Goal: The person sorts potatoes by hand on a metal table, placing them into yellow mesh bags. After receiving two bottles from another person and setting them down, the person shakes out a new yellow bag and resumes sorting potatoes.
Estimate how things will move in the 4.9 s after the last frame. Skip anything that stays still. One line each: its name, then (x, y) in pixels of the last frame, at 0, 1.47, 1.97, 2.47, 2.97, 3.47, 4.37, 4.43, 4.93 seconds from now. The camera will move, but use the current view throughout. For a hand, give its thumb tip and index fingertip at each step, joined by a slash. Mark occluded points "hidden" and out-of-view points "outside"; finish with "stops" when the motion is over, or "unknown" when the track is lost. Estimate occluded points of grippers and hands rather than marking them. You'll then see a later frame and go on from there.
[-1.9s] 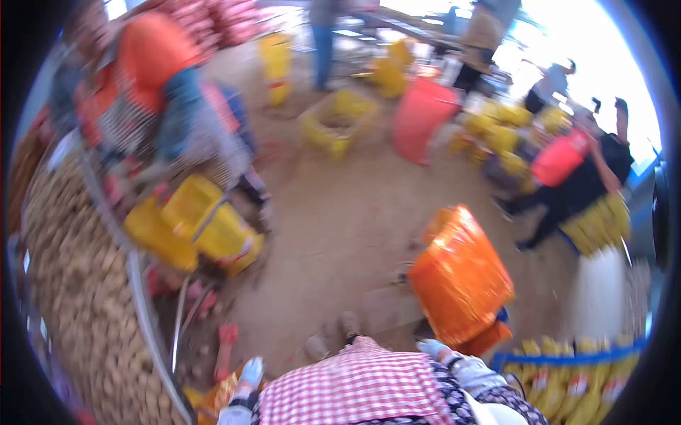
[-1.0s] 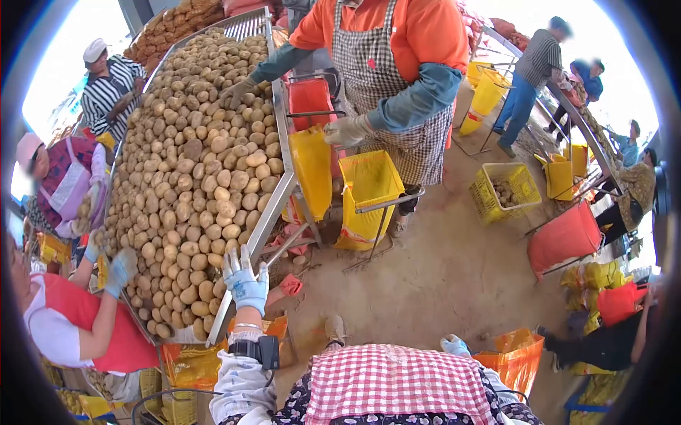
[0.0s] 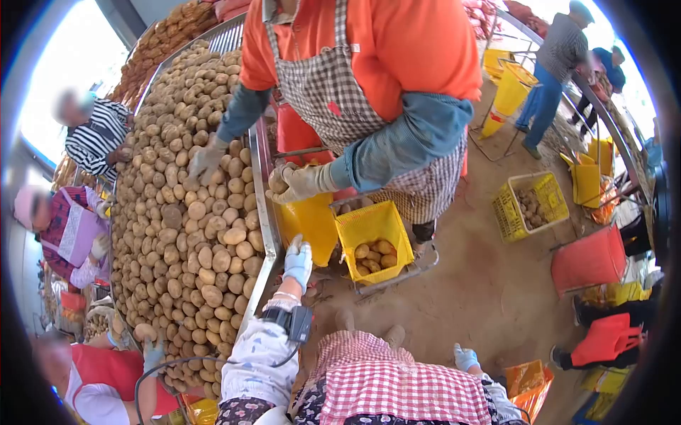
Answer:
large pale potato: hidden hidden hidden hidden (213, 267) (277, 327) (379, 283) (377, 264) hidden
left hand: (307, 245)/(303, 236) (212, 274)/(194, 264) (198, 283)/(179, 271) (210, 216)/(204, 199) (188, 261)/(214, 240) (263, 340)/(283, 290) (228, 298)/(217, 279) (225, 300)/(205, 283) (215, 282)/(197, 268)
right hand: (454, 346)/(456, 355) (437, 317)/(436, 323) (416, 339)/(423, 339) (392, 352)/(393, 354) (271, 319)/(276, 277) (286, 314)/(282, 306) (400, 270)/(374, 273) (399, 261)/(371, 266) (357, 317)/(354, 309)

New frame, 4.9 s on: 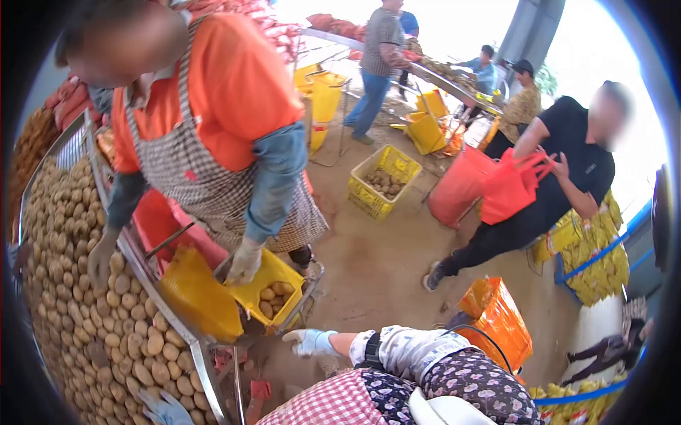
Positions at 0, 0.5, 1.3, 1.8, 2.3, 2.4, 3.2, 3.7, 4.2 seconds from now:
green-capped tea bottle: hidden hidden (403, 278) (395, 351) (362, 402) (359, 404) (448, 402) (444, 401) (470, 416)
green-capped tea bottle: hidden hidden (348, 331) (348, 383) (331, 413) (326, 416) (427, 416) (432, 408) (468, 410)
left hand: (165, 395)/(143, 391) (194, 423)/(168, 420) (247, 387)/(247, 364) (335, 387)/(348, 378) outside/(328, 404) (320, 424)/(328, 414) (427, 409)/(427, 416) (439, 396)/(437, 407) (479, 403)/(470, 411)
right hand: (293, 350)/(286, 346) (299, 355)/(295, 349) (416, 306)/(389, 299) (397, 375)/(380, 361) (372, 398)/(354, 398) (367, 399)/(358, 397) (456, 414)/(470, 396) (457, 409)/(468, 392) (482, 413)/(491, 408)

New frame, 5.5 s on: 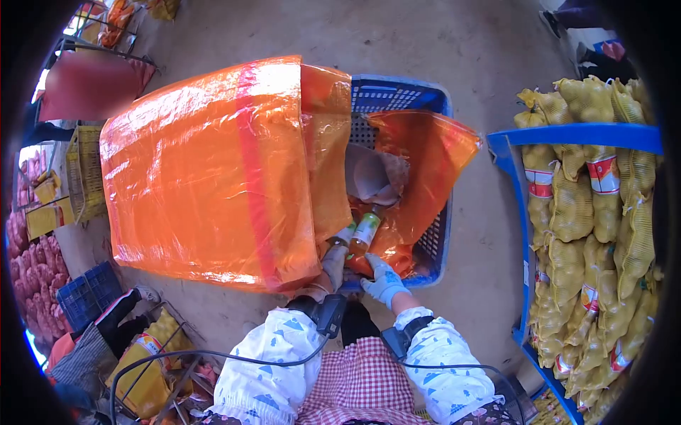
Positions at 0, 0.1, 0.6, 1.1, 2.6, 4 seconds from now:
left hand: (345, 255)/(347, 248) (349, 264)/(351, 258) (254, 383)/(269, 379) outside/(194, 419) outside outside
right hand: (363, 278)/(368, 254) (364, 288)/(368, 265) (370, 364)/(371, 372) (155, 370)/(171, 370) outside outside

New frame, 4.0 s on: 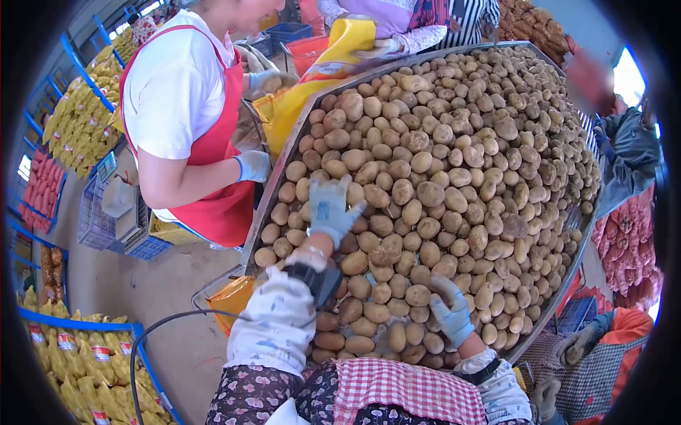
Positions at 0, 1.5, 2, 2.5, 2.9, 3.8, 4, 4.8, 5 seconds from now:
handful of potatoes: hidden (439, 285) (450, 306) (472, 331) (484, 340) (483, 321) (477, 316) (473, 316) (474, 322)
left hand: (364, 207)/(354, 179) (421, 239)/(423, 224) (367, 305)/(371, 270) (378, 346)/(386, 317) (375, 337)/(378, 309) (382, 300)/(385, 276) (393, 261)/(392, 238) (370, 301)/(366, 267) (381, 315)/(382, 282)
right hand: (429, 301)/(432, 274) (465, 260)/(434, 260) (462, 302)/(454, 282) (500, 331)/(485, 312) (502, 336)/(492, 318) (466, 340)/(491, 321) (472, 332)/(477, 310) (497, 320)/(481, 297) (503, 324)/(483, 302)

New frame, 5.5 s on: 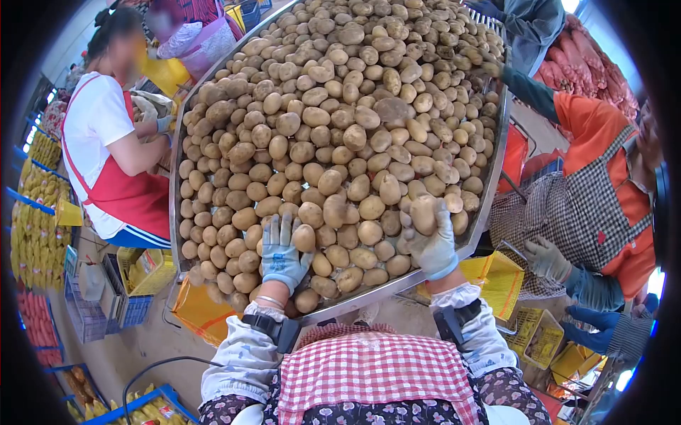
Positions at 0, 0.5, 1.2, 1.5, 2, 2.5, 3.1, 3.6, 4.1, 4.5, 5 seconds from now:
handful of potatoes: hidden hidden hidden hidden hidden hidden hidden hidden (287, 177) (265, 180) (295, 166)
left hand: (311, 255)/(300, 223) (248, 301)/(212, 290) (259, 297)/(231, 269) (240, 290)/(220, 266) (228, 260)/(216, 241) (225, 258)/(210, 239) (227, 226)/(221, 210) (204, 182)/(194, 172) (206, 135)/(192, 121) (208, 145)/(213, 136) (193, 136)/(183, 125)
right hand: (441, 207)/(419, 198) (377, 249)/(372, 224) (310, 299)/(284, 288) (284, 297)/(263, 297) (248, 281)/(232, 272) (229, 237)/(232, 223) (272, 224)/(277, 215) (271, 204)/(272, 194) (284, 178)/(283, 170) (255, 156)/(257, 155) (288, 157)/(295, 150)

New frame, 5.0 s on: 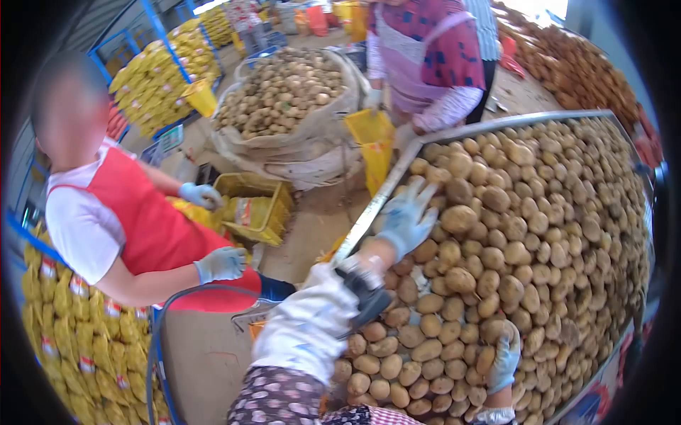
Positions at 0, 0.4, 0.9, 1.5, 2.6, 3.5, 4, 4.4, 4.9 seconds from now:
handful of potatoes: (494, 342) (482, 338) (493, 376) outside hidden hidden hidden hidden hidden
oblong brown potato: hidden hidden (471, 328) (505, 421) hidden hidden hidden hidden hidden
oblong brown potato: hidden hidden hidden hidden hidden (491, 355) (507, 364) (513, 412) outside
rough brown potato: hidden hidden hidden hidden hidden (538, 343) (529, 372) (533, 392) outside
left hand: (432, 215)/(430, 191) (438, 202)/(440, 175) (472, 323)/(483, 312) (418, 395)/(442, 372) (443, 369)/(452, 343) (490, 348)/(501, 339) (507, 354)/(514, 357) (490, 391)/(502, 359) (500, 392)/(505, 381)
right hand: (499, 336)/(501, 322) (477, 334)/(488, 320) (526, 365)/(501, 348) outside/(521, 414) outside (520, 365)/(539, 348) (536, 381)/(528, 362) (533, 399)/(530, 389) (518, 420)/(503, 415)

